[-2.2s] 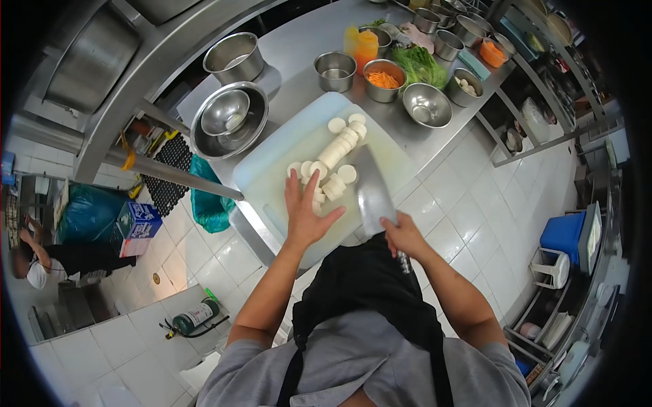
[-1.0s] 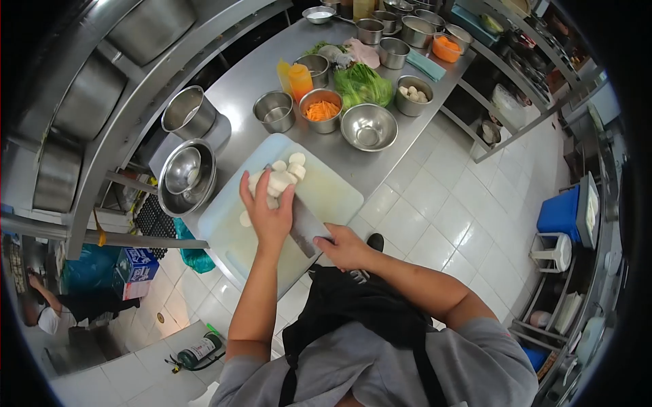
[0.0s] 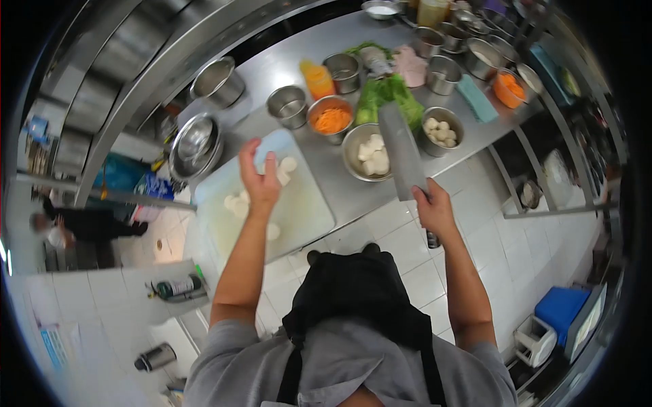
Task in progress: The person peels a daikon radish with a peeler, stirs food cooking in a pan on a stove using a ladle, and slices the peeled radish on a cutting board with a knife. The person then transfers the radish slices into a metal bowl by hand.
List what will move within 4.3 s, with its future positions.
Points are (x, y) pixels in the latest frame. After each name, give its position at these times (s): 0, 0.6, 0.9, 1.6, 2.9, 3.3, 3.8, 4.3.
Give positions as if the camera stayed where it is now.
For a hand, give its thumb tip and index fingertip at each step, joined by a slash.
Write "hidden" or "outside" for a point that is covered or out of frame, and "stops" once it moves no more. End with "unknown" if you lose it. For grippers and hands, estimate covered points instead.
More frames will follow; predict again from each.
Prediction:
steel cleaver: (403, 153) (306, 229) (282, 238) (269, 249) (334, 214) (291, 215) (278, 227) (374, 190)
bunch of white radish slices: (235, 205) (235, 205) (243, 209) (252, 221) (380, 151) stops
bunch of white radish slices: (267, 184) (267, 184) (267, 184) (267, 184) (267, 184) (273, 176) (269, 187) (350, 144)
left hand: (271, 155)/(259, 142) (242, 228)/(210, 212) (252, 224)/(233, 195) (254, 223)/(238, 212) (252, 177)/(245, 159) (281, 193)/(269, 166) (276, 198)/(263, 179) (361, 149)/(344, 131)
right hand: (414, 188)/(417, 191) (322, 255)/(324, 257) (290, 260)/(293, 263) (276, 266)/(282, 266) (353, 239)/(355, 245) (299, 231)/(303, 237) (288, 245)/(295, 251) (384, 213)/(388, 217)

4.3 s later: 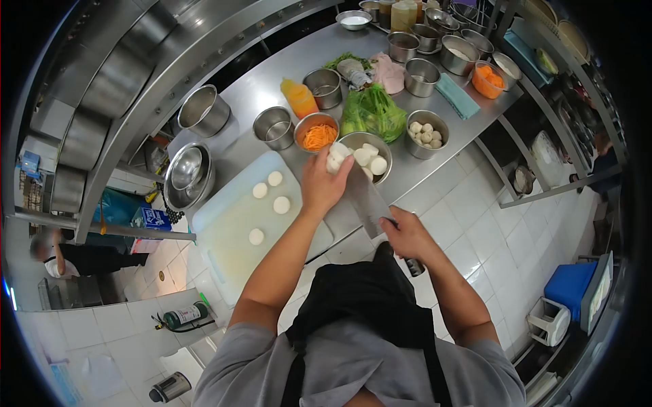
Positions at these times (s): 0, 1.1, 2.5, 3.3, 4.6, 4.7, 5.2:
steel cleaver: (367, 200) (418, 167) (306, 221) (380, 179) (322, 196) (292, 217) (263, 231)
bunch of white radish slices: (338, 158) (362, 150) (362, 150) hidden hidden hidden hidden
bunch of white radish slices: (269, 193) (269, 193) (272, 209) (355, 150) hidden hidden hidden
left hand: (350, 162)/(331, 146) (324, 153)/(307, 136) (295, 218)/(277, 202) (375, 156)/(352, 137) (252, 209)/(223, 207) (245, 218)/(217, 220) (262, 239)/(246, 232)
right hand: (380, 221)/(385, 224) (439, 195)/(441, 202) (315, 245)/(321, 249) (398, 195)/(401, 201) (379, 223)/(358, 204) (348, 236)/(323, 223) (345, 136)/(342, 123)

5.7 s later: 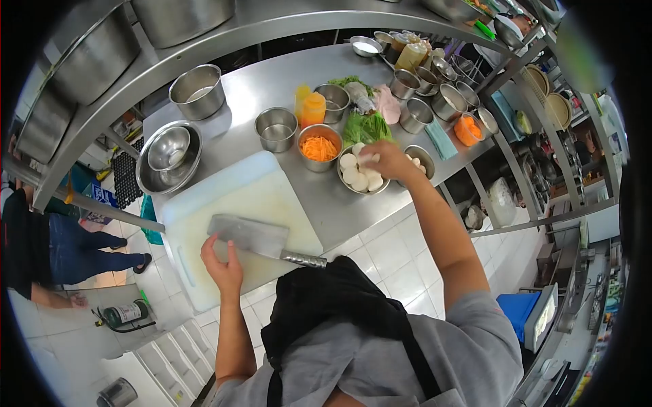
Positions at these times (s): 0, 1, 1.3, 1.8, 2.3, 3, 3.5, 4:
shallow round metal bowl: (363, 170) (363, 170) (363, 177) (320, 287) (235, 374) (138, 338) (88, 303) (70, 240)
left hand: (231, 244)/(217, 235) (251, 241)/(243, 233) (263, 264)/(255, 256) (270, 327)/(280, 297) (209, 389)/(211, 370) (118, 353)/(119, 338) (73, 311)/(77, 301) (56, 240)/(63, 233)
right hand: (364, 163)/(363, 157) (379, 200)/(374, 207) (379, 194)/(373, 193) (347, 269)/(345, 274) (224, 388)/(208, 378) (107, 348)/(102, 339) (90, 280)/(93, 275) (85, 220)/(92, 218)

